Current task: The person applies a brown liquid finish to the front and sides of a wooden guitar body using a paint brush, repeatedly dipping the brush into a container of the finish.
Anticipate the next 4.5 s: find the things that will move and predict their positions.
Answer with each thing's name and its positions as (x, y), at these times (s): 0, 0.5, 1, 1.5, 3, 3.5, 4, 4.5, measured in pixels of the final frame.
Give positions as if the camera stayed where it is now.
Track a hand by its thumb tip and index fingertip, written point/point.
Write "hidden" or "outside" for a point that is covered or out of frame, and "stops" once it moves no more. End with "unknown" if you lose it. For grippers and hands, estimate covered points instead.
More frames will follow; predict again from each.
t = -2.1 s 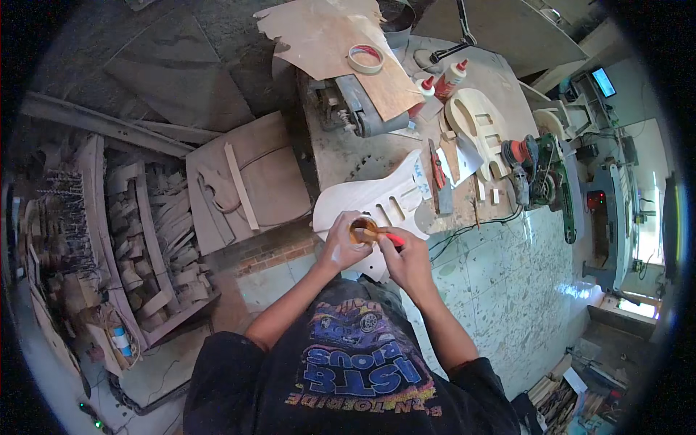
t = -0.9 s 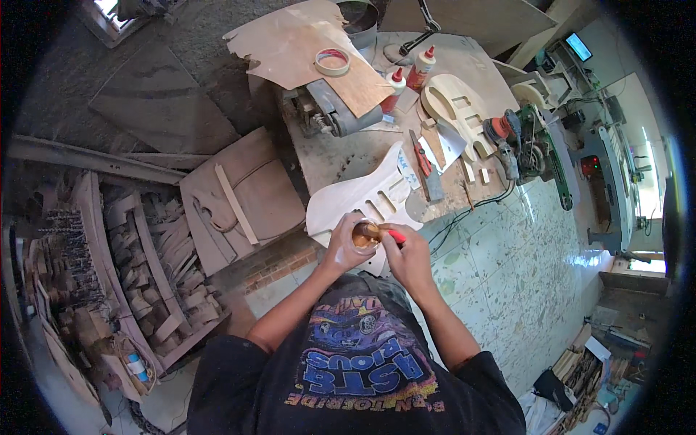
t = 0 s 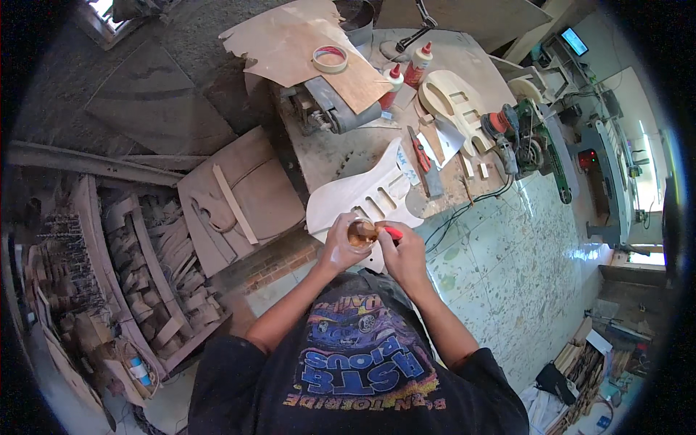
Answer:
clear plastic cup of brown finish: (361, 234) (356, 227) (357, 225) (355, 225) (326, 230) (325, 230) (320, 229) (320, 236)
paint brush with red-tipped handle: (380, 231) (385, 232) (393, 231) (394, 232) (415, 232) (412, 234) (402, 238) (396, 250)
left hand: (373, 244)/(359, 217) (368, 239)/(353, 212) (366, 236)/(352, 211) (363, 237)/(350, 212) (341, 235)/(324, 214) (340, 238)/(321, 215) (337, 235)/(318, 216) (338, 241)/(317, 223)
right hand: (379, 233)/(379, 227) (395, 232)/(392, 225) (410, 230)/(401, 229) (416, 228)/(404, 228) (418, 241)/(419, 236) (412, 244)/(413, 238) (403, 245)/(403, 239) (395, 256)/(398, 248)

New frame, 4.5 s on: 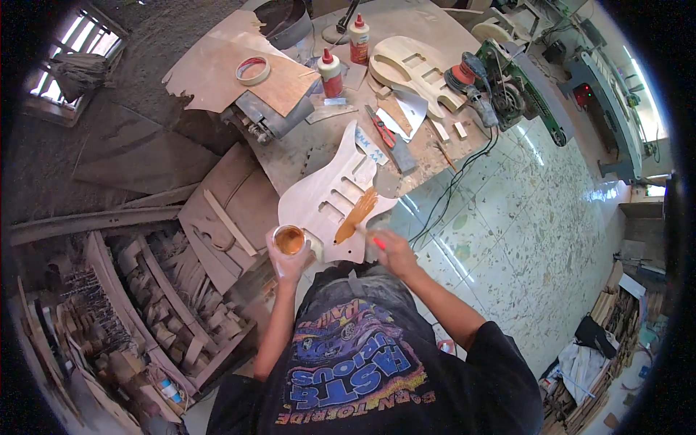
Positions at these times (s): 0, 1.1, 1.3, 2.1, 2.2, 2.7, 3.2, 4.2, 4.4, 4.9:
clear plastic cup of brown finish: (289, 240) (263, 242) (258, 241) (251, 244) (252, 243) (265, 238) (268, 241) stops
paint brush with red-tipped handle: (371, 237) (372, 240) (340, 266) (398, 218) (377, 225) (402, 211) (384, 195) (379, 199) (384, 190) (393, 222)
left hand: (308, 241)/(284, 228) (281, 243)/(259, 230) (277, 245)/(256, 230) (270, 249)/(248, 230) (272, 248)/(249, 230) (285, 243)/(263, 224) (290, 243)/(267, 227) stops
right hand: (372, 244)/(373, 235) (361, 251)/(366, 240) (341, 270)/(344, 262) (398, 226)/(402, 221) (381, 229)/(383, 223) (405, 218)/(408, 212) (390, 199)/(392, 193) (382, 199)/(384, 194) (388, 192)/(390, 189) (397, 225)/(398, 221)

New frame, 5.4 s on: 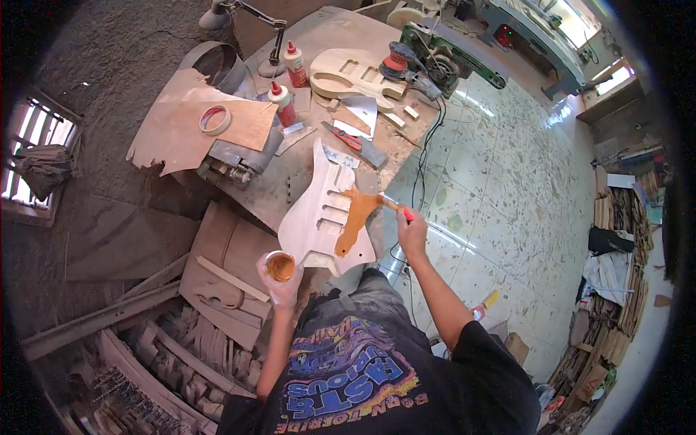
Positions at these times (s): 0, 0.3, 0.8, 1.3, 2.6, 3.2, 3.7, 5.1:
clear plastic cup of brown finish: (280, 266) (273, 271) (273, 279) (273, 285) (296, 322) (303, 337) (304, 335) (330, 305)
paint brush with red-tipped handle: (396, 207) (399, 203) (370, 219) (358, 257) (364, 273) (374, 243) (378, 222) (372, 307)
left hand: (300, 265)/(274, 254) (294, 270)/(268, 258) (293, 279)/(267, 267) (291, 284)/(266, 272) (313, 313)/(288, 312) (319, 327)/(292, 329) (319, 325)/(295, 326) (348, 301)/(321, 295)
right hand: (400, 213)/(400, 208) (401, 208)/(404, 201) (367, 227)/(371, 217) (356, 262)/(357, 253) (367, 283)/(364, 273) (382, 246)/(380, 241) (383, 228)/(382, 222) (383, 309)/(375, 299)

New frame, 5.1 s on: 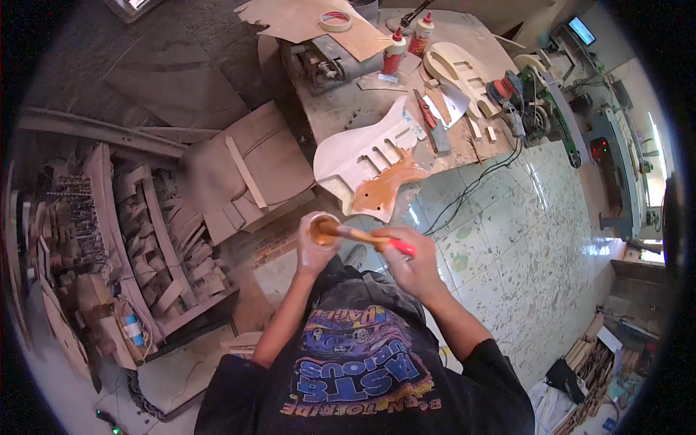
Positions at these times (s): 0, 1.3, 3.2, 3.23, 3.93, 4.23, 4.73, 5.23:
clear plastic cup of brown finish: (324, 229) (358, 222) (303, 221) (303, 221) (298, 228) (293, 238) stops
paint brush with red-tipped handle: (372, 239) (393, 225) (399, 220) (404, 221) (378, 209) (351, 191) (342, 187) (344, 184)
left hand: (342, 238)/(323, 215) (371, 231)/(360, 209) (321, 223)/(301, 208) (321, 223)/(300, 208) (317, 229)/(294, 214) (311, 237)/(286, 226) stops
right hand: (381, 247)/(379, 235) (409, 226)/(403, 222) (408, 220)/(404, 226) (414, 221)/(409, 225) (386, 208)/(387, 205) (348, 185)/(358, 184) (337, 184)/(343, 181) (348, 188)/(347, 182)

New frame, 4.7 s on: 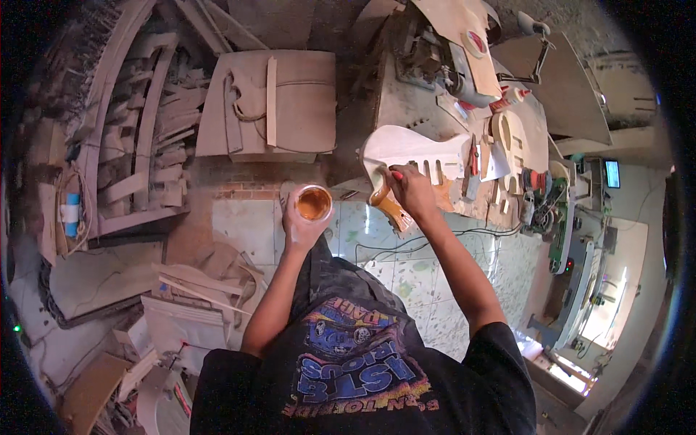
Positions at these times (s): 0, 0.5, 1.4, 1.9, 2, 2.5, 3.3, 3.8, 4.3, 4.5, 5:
clear plastic cup of brown finish: (313, 203) (318, 203) (320, 200) (319, 201) (318, 201) (304, 190) (285, 105) (293, 100) (301, 98) (306, 99) (308, 98)
paint brush with red-tipped handle: (389, 179) (391, 177) (387, 200) (398, 182) (397, 185) (389, 198) (374, 188) (363, 192) (363, 195) (367, 206) (362, 206)
left hand: (330, 208)/(310, 188) (334, 206)/(314, 188) (337, 205)/(318, 185) (337, 206)/(317, 186) (336, 207)/(316, 186) (323, 197)/(305, 172) (299, 123)/(294, 95) (303, 120)/(306, 90) (307, 119)/(314, 90) (310, 120)/(319, 91) (312, 120)/(321, 90)
right hand: (388, 174)/(392, 173) (393, 183)/(394, 177) (387, 199)/(390, 194) (401, 183)/(404, 183) (398, 191)/(402, 186) (386, 204)/(390, 196) (367, 191)/(375, 190) (359, 197)/(366, 197) (357, 197)/(365, 197) (359, 205)/(370, 206) (354, 209)/(365, 210)

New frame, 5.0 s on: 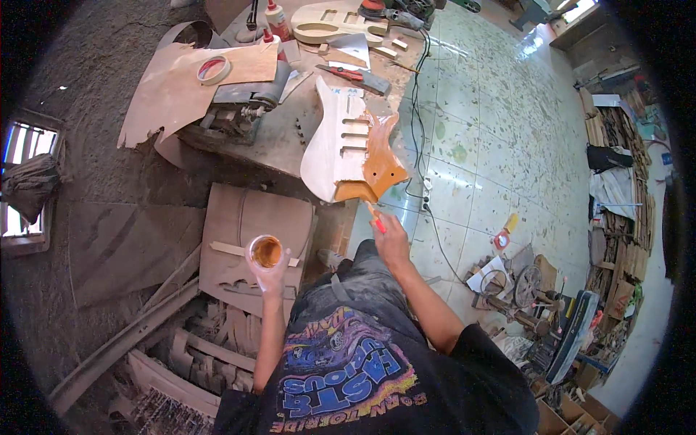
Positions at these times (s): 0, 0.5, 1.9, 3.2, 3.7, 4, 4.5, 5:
paint brush with red-tipped handle: (374, 216) (354, 214) (360, 203) (357, 207) (372, 202) (372, 202) (382, 215) (360, 216)
right hand: (375, 225)/(379, 215) (356, 221)/(359, 212) (366, 205)/(363, 202) (363, 210)/(362, 204) (376, 212)/(377, 202) (376, 212)/(378, 203) (379, 222)/(382, 210) (356, 222)/(358, 211)

